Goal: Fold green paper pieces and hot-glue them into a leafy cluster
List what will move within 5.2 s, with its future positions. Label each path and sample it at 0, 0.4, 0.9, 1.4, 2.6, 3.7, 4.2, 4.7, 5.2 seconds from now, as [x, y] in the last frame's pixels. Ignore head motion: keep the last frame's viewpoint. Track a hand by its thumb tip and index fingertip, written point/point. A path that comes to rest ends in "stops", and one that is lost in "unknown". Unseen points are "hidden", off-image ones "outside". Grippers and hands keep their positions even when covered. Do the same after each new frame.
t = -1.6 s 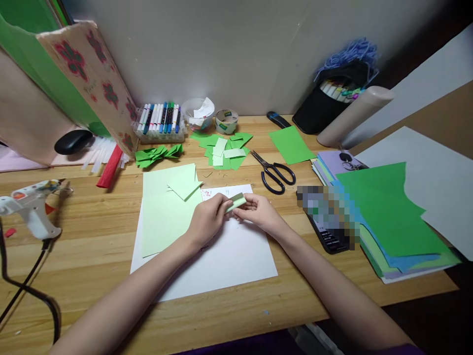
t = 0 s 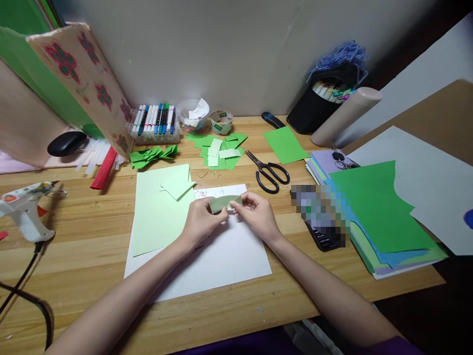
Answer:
small light green folding paper: [225, 203] [232, 196] [227, 197] [226, 197] [223, 201] [225, 199] [228, 207] [229, 199] [227, 205]
left hand: [227, 208]/[221, 216] [218, 205]/[216, 207] [229, 202]/[226, 211] [225, 202]/[219, 214] [231, 203]/[233, 204] [227, 204]/[229, 199] [228, 206]/[229, 205] [230, 203]/[232, 204] [231, 206]/[227, 208]
right hand: [231, 203]/[239, 206] [238, 196]/[244, 200] [228, 208]/[229, 206] [240, 198]/[246, 199] [235, 208]/[234, 216] [235, 204]/[242, 196] [244, 208]/[230, 209] [233, 201]/[237, 208] [233, 201]/[235, 198]

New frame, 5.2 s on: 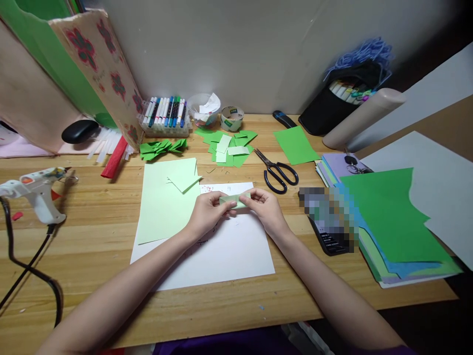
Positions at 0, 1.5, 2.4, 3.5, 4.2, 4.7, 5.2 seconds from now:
left hand: [238, 202]/[234, 204] [231, 197]/[233, 200] [233, 208]/[228, 215] [234, 195]/[224, 205] [231, 196]/[230, 191] [224, 191]/[223, 179] [226, 210]/[227, 211]
right hand: [240, 197]/[242, 195] [240, 204]/[244, 204] [238, 200]/[243, 204] [244, 194]/[251, 198] [251, 200]/[239, 199] [241, 208]/[232, 208] [239, 212]/[232, 208]

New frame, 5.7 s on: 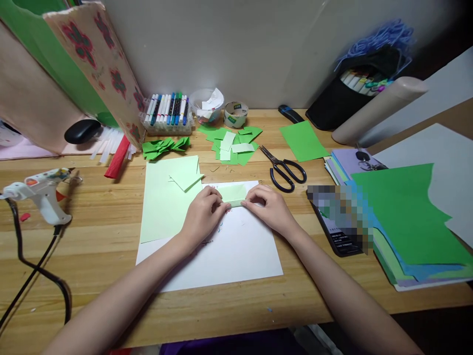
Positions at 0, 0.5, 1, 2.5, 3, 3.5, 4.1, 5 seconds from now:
small light green folding paper: [233, 195] [233, 195] [233, 194] [231, 196] [232, 195] [235, 195] [231, 207] [226, 208]
left hand: [227, 204]/[223, 211] [225, 203]/[221, 209] [226, 202]/[222, 209] [213, 221]/[230, 213] [233, 224]/[246, 210] [232, 210]/[229, 202] [218, 205]/[224, 199] [215, 217]/[226, 204]

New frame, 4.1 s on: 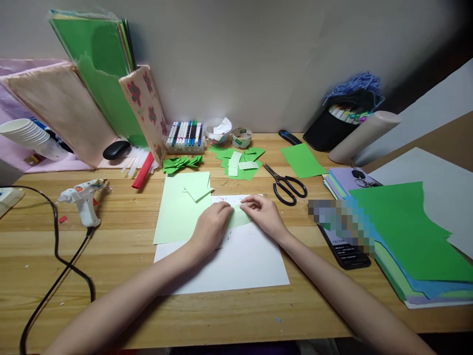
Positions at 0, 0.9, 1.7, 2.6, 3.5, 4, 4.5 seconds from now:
left hand: [228, 213]/[232, 208] [225, 224]/[234, 214] [229, 223]/[238, 213] [231, 219]/[237, 214] [238, 211]/[233, 212] [235, 212]/[239, 204] [230, 214]/[238, 211]
right hand: [241, 206]/[241, 204] [241, 219]/[232, 216] [250, 224]/[238, 220] [247, 212]/[245, 210] [240, 213]/[242, 213] [244, 212]/[239, 213] [243, 215]/[238, 212]

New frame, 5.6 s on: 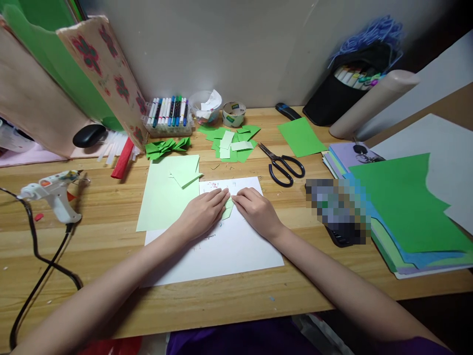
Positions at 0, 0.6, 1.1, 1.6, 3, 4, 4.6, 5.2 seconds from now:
small light green folding paper: [228, 207] [226, 205] [234, 206] [234, 206] [241, 208] [236, 207] [235, 204] [231, 202]
left hand: [225, 208]/[233, 196] [230, 199]/[229, 193] [238, 199]/[232, 209] [235, 205]/[232, 199] [240, 202]/[236, 209] [228, 218]/[233, 212] [234, 220]/[235, 198] [226, 192]/[225, 205]
right hand: [236, 201]/[233, 204] [235, 199]/[233, 197] [240, 193]/[241, 198] [240, 200]/[239, 201] [240, 197]/[241, 200] [247, 219]/[238, 218] [244, 210]/[242, 211] [238, 201]/[238, 197]

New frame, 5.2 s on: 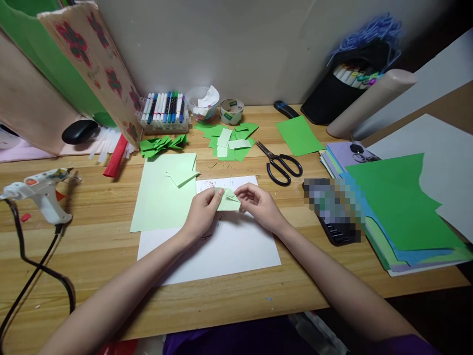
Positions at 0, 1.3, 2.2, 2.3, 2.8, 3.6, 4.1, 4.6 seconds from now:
small light green folding paper: [228, 201] [234, 205] [230, 212] [230, 212] [227, 210] stops
left hand: [223, 192]/[222, 205] [228, 200]/[235, 189] [226, 223]/[229, 216] [224, 224]/[228, 219] [222, 214]/[218, 218] [221, 213]/[218, 212] [223, 210]/[219, 211] [223, 209]/[218, 211]
right hand: [236, 201]/[236, 197] [235, 200]/[234, 201] [240, 223]/[231, 220] [239, 223]/[232, 221] [235, 211]/[237, 215] [235, 207]/[237, 213] stops

